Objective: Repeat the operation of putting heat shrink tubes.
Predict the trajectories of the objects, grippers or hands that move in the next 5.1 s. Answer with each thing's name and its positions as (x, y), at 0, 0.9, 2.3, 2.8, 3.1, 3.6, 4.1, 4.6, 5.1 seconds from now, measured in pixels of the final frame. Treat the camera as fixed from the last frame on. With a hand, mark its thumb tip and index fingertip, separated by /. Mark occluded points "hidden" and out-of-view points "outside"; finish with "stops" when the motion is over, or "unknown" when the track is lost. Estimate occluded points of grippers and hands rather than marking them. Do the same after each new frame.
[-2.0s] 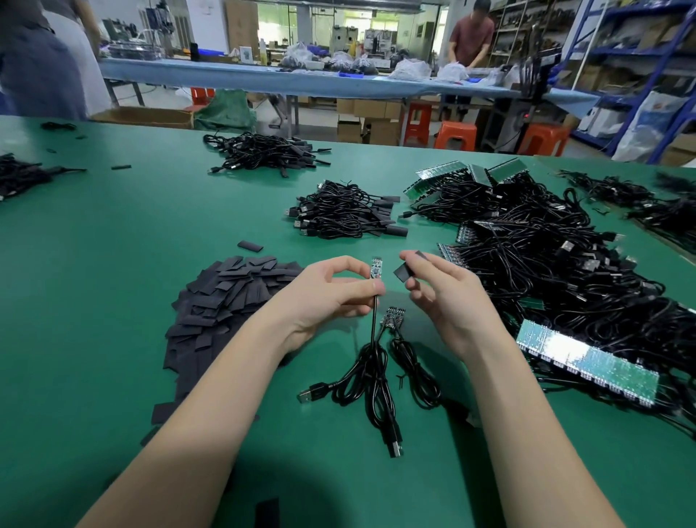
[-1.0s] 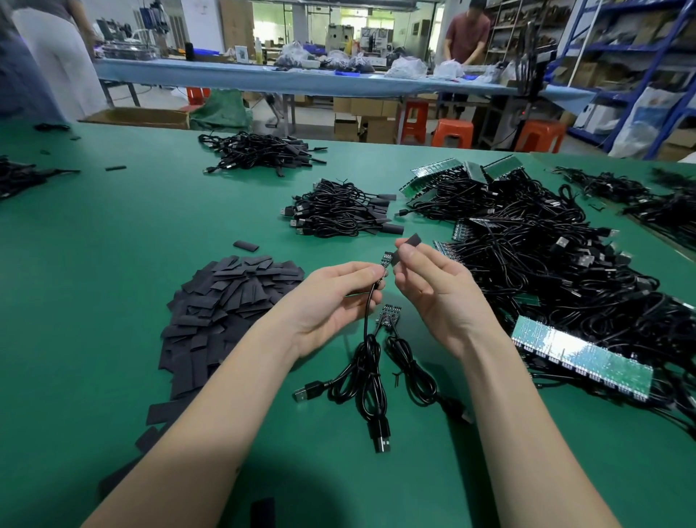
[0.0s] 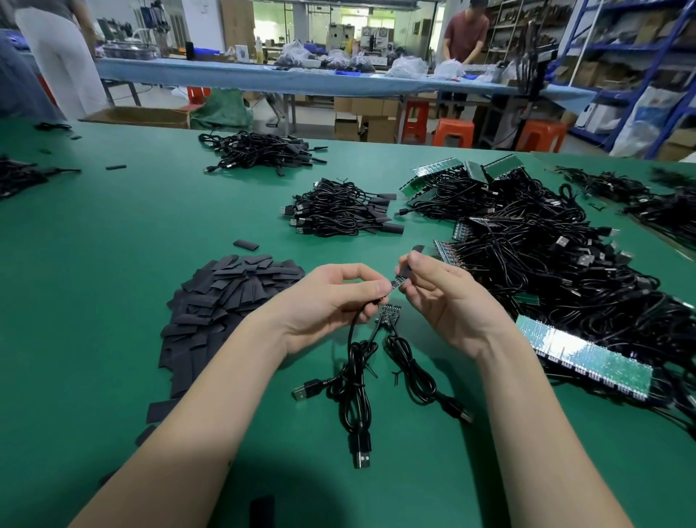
coiled black USB cable with small circuit board: (355, 394) (345, 391) (343, 359) stops
left hand: (391, 291)/(388, 291) (377, 290)/(377, 290) (387, 280)/(385, 269) (389, 282)/(390, 270) (392, 284)/(395, 273) (391, 289)/(387, 277) (391, 282)/(393, 273) (390, 284)/(387, 281) (390, 289)/(384, 281)
right hand: (411, 258)/(402, 263) (399, 287)/(394, 272) (404, 266)/(402, 263) (410, 260)/(412, 260) (413, 264)/(406, 258) (404, 270)/(398, 272) (404, 266)/(397, 261) (399, 273)/(400, 272) (397, 276)/(397, 276)

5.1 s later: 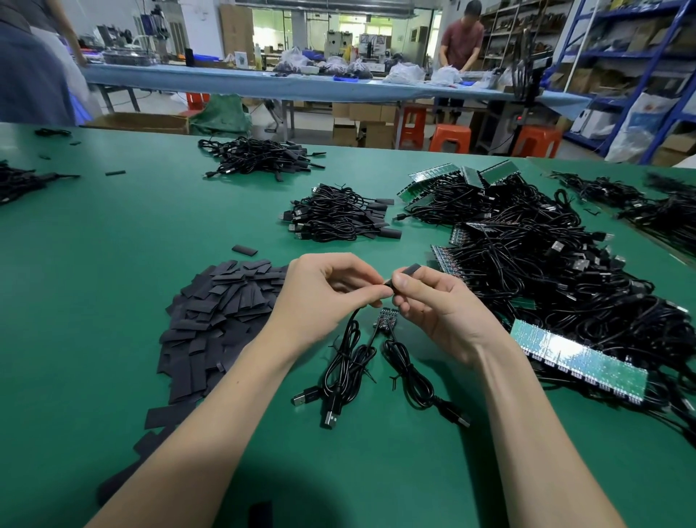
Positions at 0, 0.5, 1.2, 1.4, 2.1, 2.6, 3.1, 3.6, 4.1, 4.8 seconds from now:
coiled black USB cable with small circuit board: (341, 361) (345, 361) (345, 356) (346, 356) (345, 360) (344, 362) (343, 362) (353, 357) (334, 226) (306, 247)
flat black heat shrink tube: (405, 275) (409, 275) (396, 264) (394, 264) (392, 267) (391, 270) (389, 271) (399, 267) (403, 216) (377, 252)
left hand: (388, 294)/(382, 286) (393, 292)/(390, 288) (387, 284)/(381, 280) (387, 288)/(378, 281) (382, 292)/(377, 282) (382, 294)/(376, 288) (381, 294)/(375, 287) (388, 306)/(386, 309) (369, 222)/(377, 238) (385, 269)/(378, 271)
right hand: (394, 281)/(395, 282) (400, 278)/(399, 280) (396, 265)/(395, 244) (396, 259)/(394, 238) (391, 262)/(394, 245) (394, 261)/(396, 243) (393, 256)/(391, 245) (400, 255)/(403, 244) (421, 253)/(421, 253) (400, 285)/(394, 295)

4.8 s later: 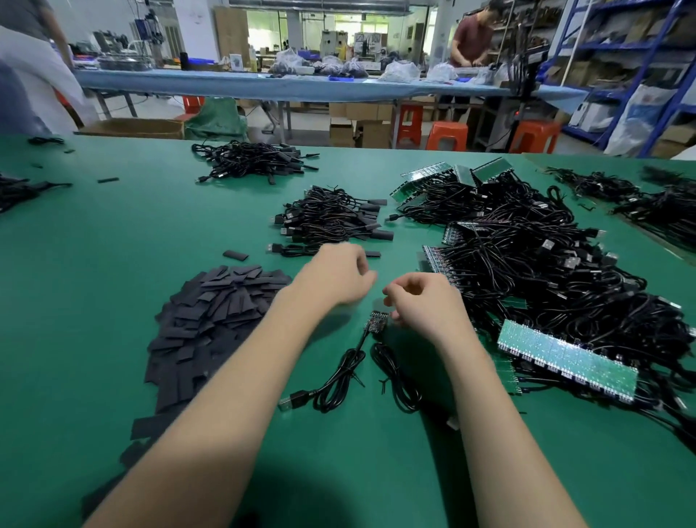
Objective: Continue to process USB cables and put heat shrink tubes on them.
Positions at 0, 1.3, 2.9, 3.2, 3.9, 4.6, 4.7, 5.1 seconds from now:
coiled black USB cable with small circuit board: (397, 377) (388, 367) hidden (374, 357) (350, 349) (349, 350) (351, 351) (348, 359)
coiled black USB cable with small circuit board: (338, 382) (331, 393) hidden (329, 398) (324, 401) stops
flat black heat shrink tube: hidden hidden hidden (305, 260) (366, 279) (373, 283) (368, 279) (390, 261)
left hand: (375, 271)/(368, 273) (362, 302)/(370, 301) unknown
right hand: (390, 287)/(383, 297) (361, 292)/(355, 300) (274, 308)/(280, 289) (300, 256)/(293, 250) (356, 291)/(353, 275) (367, 285)/(359, 285) (360, 287)/(352, 285) (386, 264)/(380, 258)

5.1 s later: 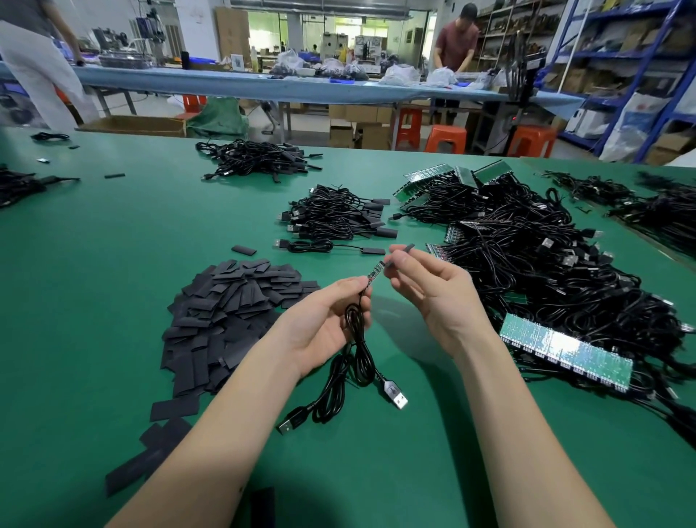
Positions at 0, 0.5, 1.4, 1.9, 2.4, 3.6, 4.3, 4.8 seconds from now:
coiled black USB cable with small circuit board: (360, 346) (355, 347) (348, 345) (349, 336) (340, 336) (348, 340) stops
flat black heat shrink tube: (399, 255) (399, 253) (391, 261) (388, 266) (400, 267) (390, 268) stops
left hand: (372, 284)/(373, 286) (373, 284)/(374, 287) (363, 285)/(365, 286) (368, 278)/(362, 274) (373, 288)/(375, 282) stops
right hand: (395, 258)/(389, 252) (395, 256)/(390, 249) (385, 271)/(381, 257) (382, 272)/(378, 262) (395, 269)/(389, 266) (384, 276)/(374, 271) stops

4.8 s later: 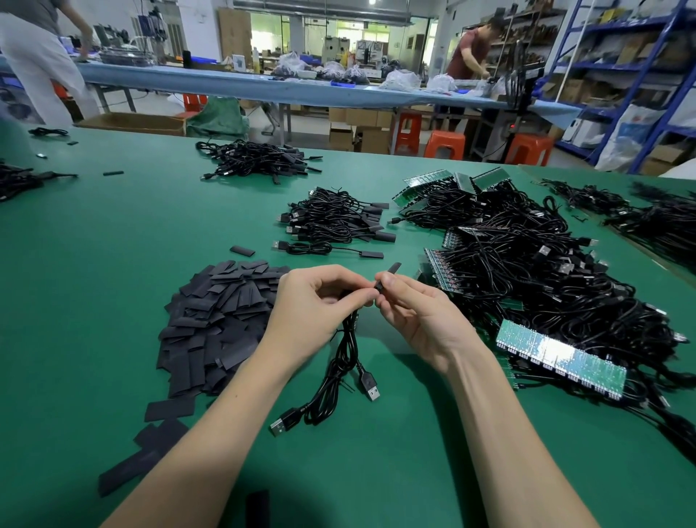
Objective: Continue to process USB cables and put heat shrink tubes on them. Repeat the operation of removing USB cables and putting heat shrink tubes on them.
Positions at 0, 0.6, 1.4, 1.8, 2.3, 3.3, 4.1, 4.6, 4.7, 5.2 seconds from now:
coiled black USB cable with small circuit board: (348, 342) (348, 344) (351, 347) (367, 306) (343, 230) hidden hidden hidden hidden hidden
coiled black USB cable with small circuit board: (324, 394) (324, 396) (324, 399) (323, 394) (324, 392) (324, 392) (330, 388) (329, 384) stops
flat black heat shrink tube: (388, 274) (385, 274) (380, 274) (404, 268) hidden hidden hidden hidden hidden hidden
left hand: (375, 295)/(371, 287) (373, 295)/(371, 287) (368, 295)/(368, 291) (388, 318)/(373, 290) (349, 236)/(349, 225) (367, 281)/(358, 279) (381, 332)/(392, 321) unknown
right hand: (382, 279)/(373, 280) (381, 272)/(386, 255) (375, 271)/(382, 256) (406, 259)/(414, 251) (412, 273)/(401, 279) (386, 283)/(380, 290) (362, 271)/(358, 278) (275, 288)/(285, 275) (278, 290)/(284, 279) (362, 252)/(356, 248)

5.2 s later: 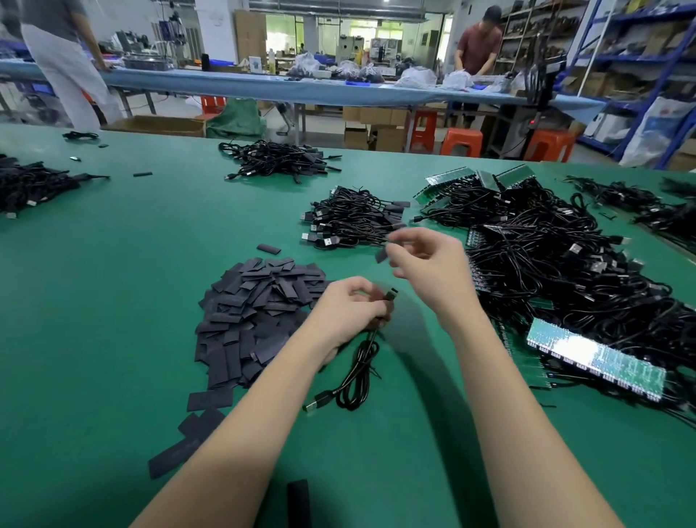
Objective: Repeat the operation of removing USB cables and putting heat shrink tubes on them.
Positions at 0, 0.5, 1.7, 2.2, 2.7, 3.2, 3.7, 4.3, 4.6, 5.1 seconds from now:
coiled black USB cable with small circuit board: (358, 376) (357, 372) (345, 365) (335, 373) (336, 366) (333, 370) (337, 364) (334, 365) (337, 356) (352, 342)
flat black heat shrink tube: (384, 254) (409, 273) (416, 267) (416, 285) (418, 276) (413, 287) (415, 277) (405, 285) (407, 280) (422, 276)
left hand: (388, 313)/(382, 302) (396, 306)/(385, 297) (393, 302)/(397, 301) (395, 321)/(394, 313) (390, 308)/(391, 303) (392, 317)/(392, 311) (391, 302)/(391, 300) (388, 306)/(390, 304) (393, 299)/(384, 291) (395, 300)/(395, 289)
right hand: (390, 250)/(385, 246) (399, 280)/(396, 275) (412, 266)/(405, 269) (414, 285)/(400, 283) (416, 279)/(406, 270) (411, 286)/(397, 283) (410, 279)/(403, 270) (400, 288)/(391, 285) (403, 283)/(395, 281) (414, 281)/(409, 275)

